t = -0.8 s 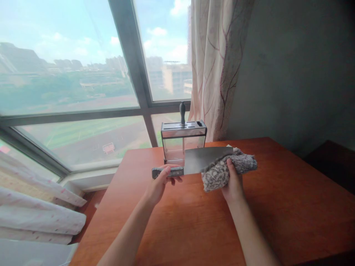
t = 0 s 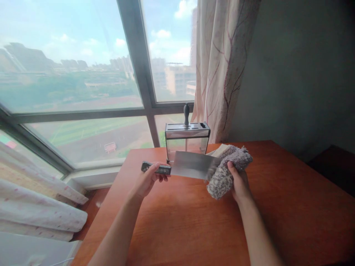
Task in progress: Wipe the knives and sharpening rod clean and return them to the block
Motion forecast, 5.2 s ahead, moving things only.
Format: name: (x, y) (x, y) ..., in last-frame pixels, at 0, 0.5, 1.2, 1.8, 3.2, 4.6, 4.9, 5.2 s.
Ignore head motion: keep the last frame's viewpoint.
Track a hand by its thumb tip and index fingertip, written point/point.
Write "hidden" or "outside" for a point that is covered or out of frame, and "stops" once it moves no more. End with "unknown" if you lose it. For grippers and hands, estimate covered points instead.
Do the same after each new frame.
steel cleaver with dark handle: (186, 166) (182, 160) (183, 160) (185, 159) (200, 156) (203, 157) (212, 159) (206, 164)
fluffy gray cloth: (227, 170) (209, 167) (212, 167) (218, 165) (215, 177) (214, 173) (213, 172) (224, 169)
left hand: (160, 164)/(168, 168) (167, 164)/(175, 167) (168, 164)/(176, 167) (164, 163)/(173, 165) (179, 169)/(185, 165) (183, 172)/(189, 169) (192, 178)/(196, 173) (186, 175)/(193, 172)
right hand: (228, 163)/(228, 159) (198, 181)/(197, 162) (201, 178)/(197, 163) (208, 173)/(213, 157) (235, 169)/(217, 153) (221, 174)/(220, 166) (217, 167)/(214, 165) (232, 164)/(230, 160)

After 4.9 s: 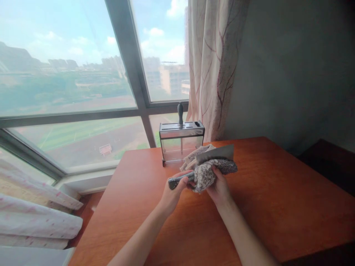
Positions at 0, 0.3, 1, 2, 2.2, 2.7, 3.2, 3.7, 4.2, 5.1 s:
steel cleaver with dark handle: (206, 158) (201, 163) (204, 158) (197, 160) (206, 158) (201, 160) (192, 161) (170, 163) (166, 170) (168, 164)
fluffy gray cloth: (209, 171) (219, 167) (202, 174) (216, 167) (207, 170) (197, 175) (216, 167) (201, 179) (201, 179) (189, 193)
left hand: (187, 178)/(191, 172) (181, 175)/(188, 171) (183, 175)/(188, 171) (177, 172)/(185, 169) (188, 178)/(192, 171) (187, 181)/(189, 172) (168, 171)/(176, 169) (140, 158)/(146, 164) (140, 157)/(145, 165) (163, 164)/(165, 161)
right hand: (212, 166)/(209, 163) (226, 161)/(225, 158) (201, 175)/(202, 166) (219, 164)/(217, 161) (209, 170)/(208, 164) (198, 173)/(198, 168) (218, 164)/(220, 160) (196, 181)/(198, 168) (197, 181)/(197, 169) (184, 193)/(184, 179)

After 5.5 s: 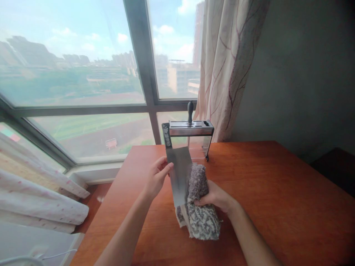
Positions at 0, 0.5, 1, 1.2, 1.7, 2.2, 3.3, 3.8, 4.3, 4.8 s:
steel cleaver with dark handle: (179, 168) (184, 176) (189, 180) (190, 180) (181, 171) (185, 176) (189, 176) (190, 179) (190, 178) (194, 179)
fluffy gray cloth: (199, 203) (203, 194) (206, 183) (207, 181) (197, 198) (201, 192) (205, 190) (205, 187) (205, 184) (221, 155)
left hand: (175, 164)/(174, 165) (184, 172)/(184, 172) (192, 179)/(195, 174) (192, 180)/(194, 178) (180, 166)/(180, 168) (187, 173)/(187, 175) (191, 175)/(190, 178) (192, 177)/(191, 182) (191, 177)/(189, 182) (190, 182)/(195, 185)
right hand: (195, 206)/(189, 191) (197, 196)/(193, 181) (202, 182)/(201, 174) (202, 180)/(202, 173) (192, 202)/(188, 184) (195, 192)/(193, 178) (200, 177)/(201, 172) (204, 174)/(203, 169) (202, 171)/(203, 166) (227, 146)/(225, 141)

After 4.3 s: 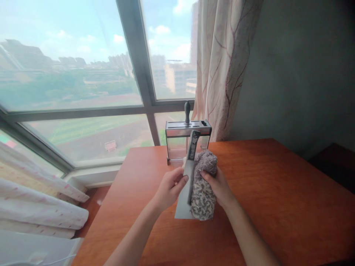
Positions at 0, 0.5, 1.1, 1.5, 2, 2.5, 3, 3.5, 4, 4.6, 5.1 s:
steel cleaver with dark handle: (188, 180) (193, 180) (195, 170) (197, 171) (195, 176) (182, 173) (169, 166) (181, 170) (179, 168) (177, 164) (175, 162)
fluffy gray cloth: (204, 185) (218, 155) (222, 161) (225, 161) (226, 166) (219, 170) (215, 168) (216, 180) (213, 191) (215, 181) (213, 184)
left hand: (189, 178)/(187, 183) (188, 184)/(193, 186) (187, 188)/(194, 178) (191, 192)/(200, 178) (182, 183)/(193, 177) (180, 179)/(178, 171) (166, 171)/(164, 165) (174, 175)/(175, 172) (172, 171)/(169, 173) (171, 168)/(170, 163) (170, 165)/(167, 162)
right hand: (200, 171)/(201, 166) (224, 146)/(222, 141) (226, 161)/(224, 148) (220, 158)/(227, 149) (231, 165)/(225, 154) (228, 162)/(218, 157) (211, 174)/(217, 154) (206, 189)/(202, 175) (203, 194)/(200, 184) (206, 185)/(198, 173) (202, 187)/(198, 178)

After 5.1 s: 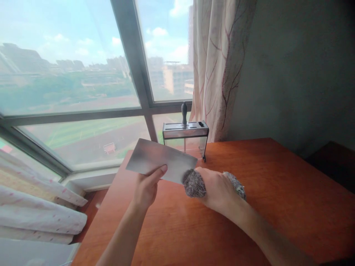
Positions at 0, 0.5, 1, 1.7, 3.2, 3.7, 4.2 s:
steel cleaver with dark handle: (172, 164) (167, 164) (167, 164) (168, 168) (198, 183) (193, 191) (189, 171)
fluffy gray cloth: (211, 185) (209, 178) (207, 177) (220, 175) (196, 178) (192, 188) (180, 188)
left hand: (167, 167)/(165, 164) (164, 164)/(161, 158) (167, 166)/(165, 162) (161, 168)/(160, 169) (191, 180)/(194, 191) unknown
right hand: (200, 188)/(196, 179) (201, 186)/(195, 165) (194, 189)/(186, 172) (225, 166)/(219, 164) (205, 159)/(201, 159) (196, 167)/(193, 163) unknown

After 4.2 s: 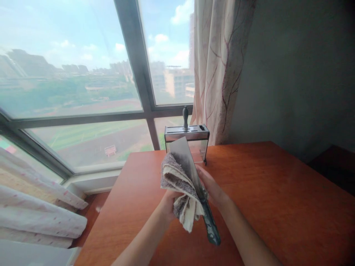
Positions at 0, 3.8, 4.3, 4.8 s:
steel cleaver with dark handle: (190, 174) (190, 184) (190, 180) (178, 162)
fluffy gray cloth: (181, 191) hidden (149, 172) (146, 173)

